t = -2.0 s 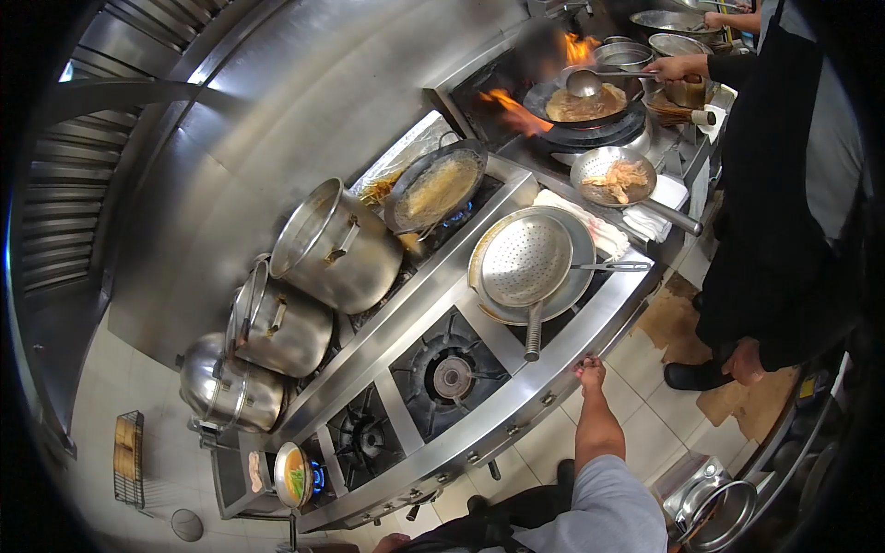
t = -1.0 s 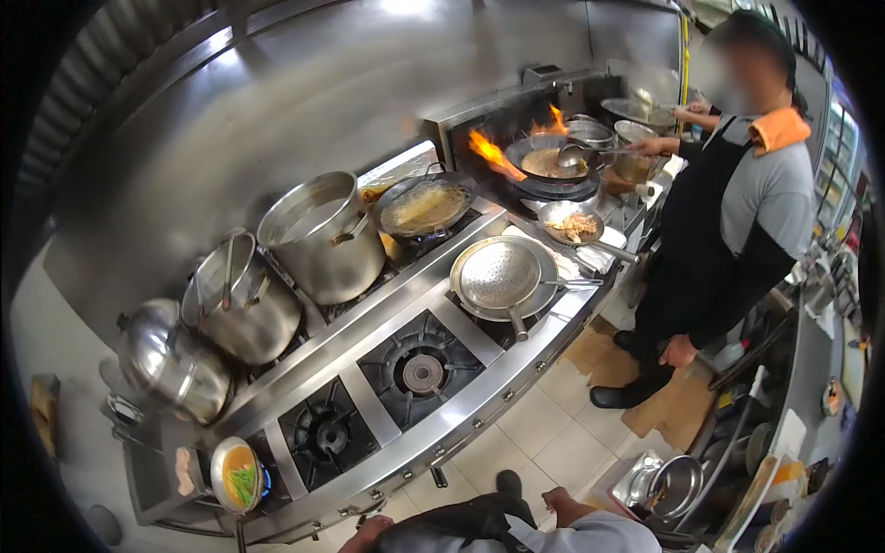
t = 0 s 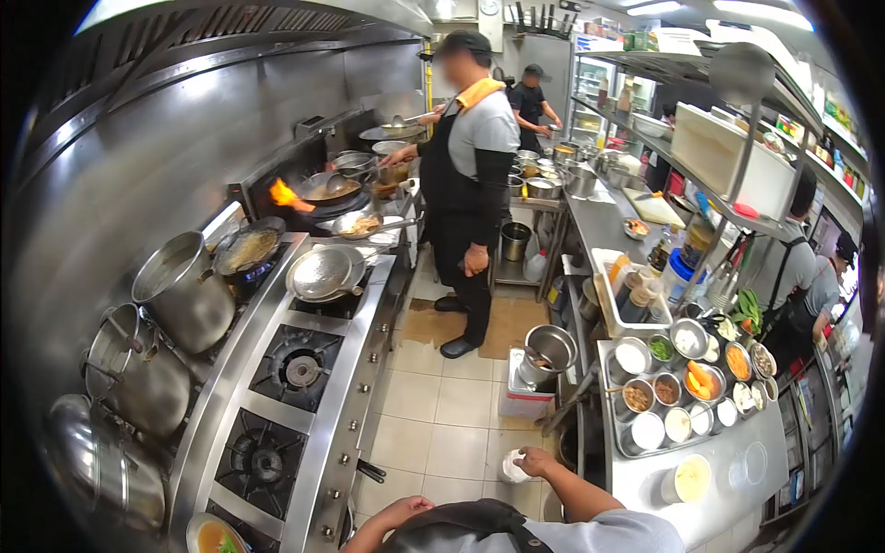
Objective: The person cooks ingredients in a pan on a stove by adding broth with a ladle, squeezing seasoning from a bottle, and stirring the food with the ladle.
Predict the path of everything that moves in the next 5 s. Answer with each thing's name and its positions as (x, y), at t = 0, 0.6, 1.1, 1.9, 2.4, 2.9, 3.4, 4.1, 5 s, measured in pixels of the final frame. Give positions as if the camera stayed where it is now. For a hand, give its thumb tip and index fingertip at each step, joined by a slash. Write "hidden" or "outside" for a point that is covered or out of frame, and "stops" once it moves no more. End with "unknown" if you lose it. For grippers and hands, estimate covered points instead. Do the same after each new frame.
left hand: (429, 508)/(431, 507) outside outside outside outside outside outside outside unknown
right hand: (513, 462)/(520, 454) (592, 508)/(598, 496) (610, 501)/(625, 483) (604, 502)/(621, 482) (606, 496)/(622, 476) (606, 501)/(622, 482) stops

